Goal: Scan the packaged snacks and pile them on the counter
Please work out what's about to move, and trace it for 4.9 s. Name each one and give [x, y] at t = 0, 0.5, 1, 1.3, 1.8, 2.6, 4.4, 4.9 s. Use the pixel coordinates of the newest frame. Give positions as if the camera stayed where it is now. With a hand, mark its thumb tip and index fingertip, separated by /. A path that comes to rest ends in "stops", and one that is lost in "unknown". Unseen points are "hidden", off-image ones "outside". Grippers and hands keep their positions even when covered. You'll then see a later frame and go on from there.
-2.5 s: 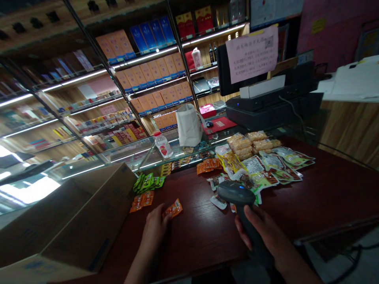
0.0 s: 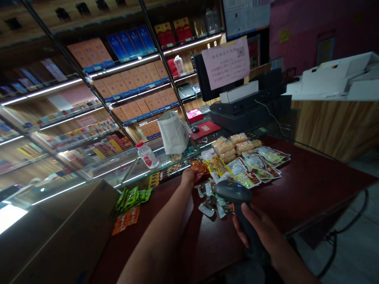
dark handheld barcode scanner: [238, 200] [235, 203] [215, 209] [212, 212] [204, 208] [196, 210] [245, 198] [252, 196]
small orange snack packet: [198, 167] [191, 176] [191, 176] [191, 176] [191, 176] [191, 176] hidden hidden
small orange snack packet: [133, 215] [133, 215] [139, 216] [156, 214] [160, 202] [177, 203] [195, 171] [192, 174]
left hand: [198, 166]/[199, 167] [189, 181]/[187, 183] [147, 222]/[147, 218] [158, 218]/[154, 208] [166, 203]/[160, 203] [178, 212]/[180, 209] [194, 174]/[190, 177] unknown
right hand: [241, 202]/[234, 215] [237, 205]/[231, 216] [215, 212]/[214, 223] [211, 215]/[213, 226] [204, 210]/[206, 221] [194, 214]/[197, 228] [247, 200]/[240, 216] [255, 199]/[244, 205]

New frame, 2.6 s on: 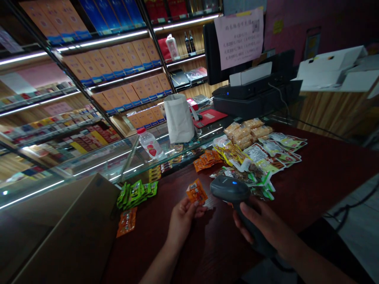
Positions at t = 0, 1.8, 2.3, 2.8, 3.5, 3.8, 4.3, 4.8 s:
dark handheld barcode scanner: [235, 197] [308, 176] [315, 173] [291, 170] [261, 166] [245, 144] [229, 159] [225, 167]
small orange snack packet: [197, 192] [210, 157] [204, 162] [199, 166] stops
small orange snack packet: [126, 222] [126, 222] [126, 222] [145, 220] [172, 219] [184, 200] [193, 175] [194, 173]
left hand: [202, 202]/[200, 199] [211, 161]/[205, 164] unknown
right hand: [237, 201]/[236, 217] [319, 177]/[299, 197] [331, 175]/[299, 185] unknown

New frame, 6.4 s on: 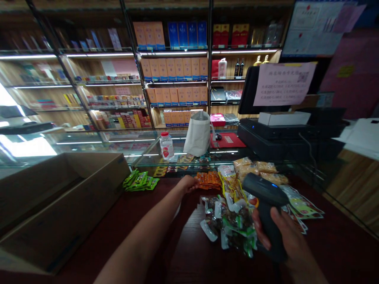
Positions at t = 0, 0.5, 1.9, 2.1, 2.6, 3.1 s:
dark handheld barcode scanner: [268, 200] [268, 207] [253, 222] [245, 223] [227, 229] [216, 233]
small green snack packet: hidden hidden [177, 217] [177, 216] [182, 208] [182, 206]
left hand: [200, 177]/[199, 177] [195, 181]/[190, 187] [170, 220]/[170, 215] [172, 223]/[169, 218] [179, 209]/[174, 211] [177, 208]/[174, 210]
right hand: [268, 206]/[254, 207] [266, 214]/[252, 213] [252, 229]/[243, 231] [244, 230]/[236, 237] [226, 239]/[225, 255] [215, 241]/[216, 261]

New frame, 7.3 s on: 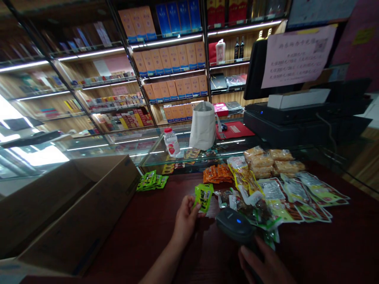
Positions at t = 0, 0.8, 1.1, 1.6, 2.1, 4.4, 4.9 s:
dark handheld barcode scanner: [240, 232] [234, 223] [231, 227] [233, 230] [239, 237] hidden [242, 253]
small green snack packet: [203, 200] [203, 204] [202, 203] [203, 204] stops
small green snack packet: hidden hidden hidden hidden hidden [185, 193] [189, 205]
left hand: [202, 205]/[195, 206] [199, 205]/[197, 204] [196, 203]/[195, 198] [197, 204]/[197, 199] [199, 202]/[198, 199] [178, 197]/[175, 195] [185, 209]/[185, 202]
right hand: [240, 243]/[233, 246] [232, 232]/[234, 247] [229, 238]/[233, 252] [232, 241]/[236, 258] [240, 251]/[242, 265] unknown

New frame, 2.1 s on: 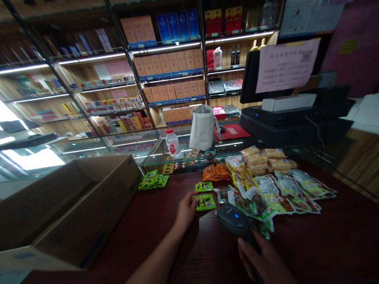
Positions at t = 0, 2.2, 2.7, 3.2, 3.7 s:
dark handheld barcode scanner: [237, 225] hidden [240, 239] [242, 240] [238, 242]
small green snack packet: hidden [187, 188] [192, 199] [198, 213] [200, 207]
left hand: [199, 198]/[199, 196] [180, 192]/[177, 191] [187, 203]/[187, 198] [193, 213]/[192, 203] [194, 210]/[190, 210]

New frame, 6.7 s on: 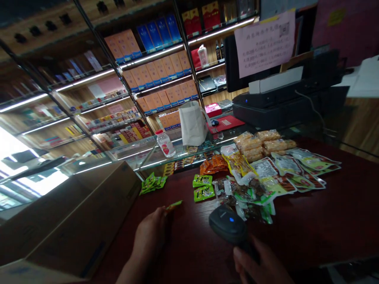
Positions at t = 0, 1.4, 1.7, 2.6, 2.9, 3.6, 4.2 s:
dark handheld barcode scanner: hidden [227, 226] [221, 218] [218, 209] [220, 211] [225, 229] [225, 230]
small green snack packet: [174, 206] [179, 182] [179, 185] [183, 189] [186, 189] [199, 191] [201, 193]
left hand: [164, 214]/[166, 211] [182, 188]/[182, 186] [183, 190]/[185, 188] [187, 193]/[190, 193] [189, 193]/[191, 193] [198, 184]/[193, 191] [154, 183]/[154, 182]

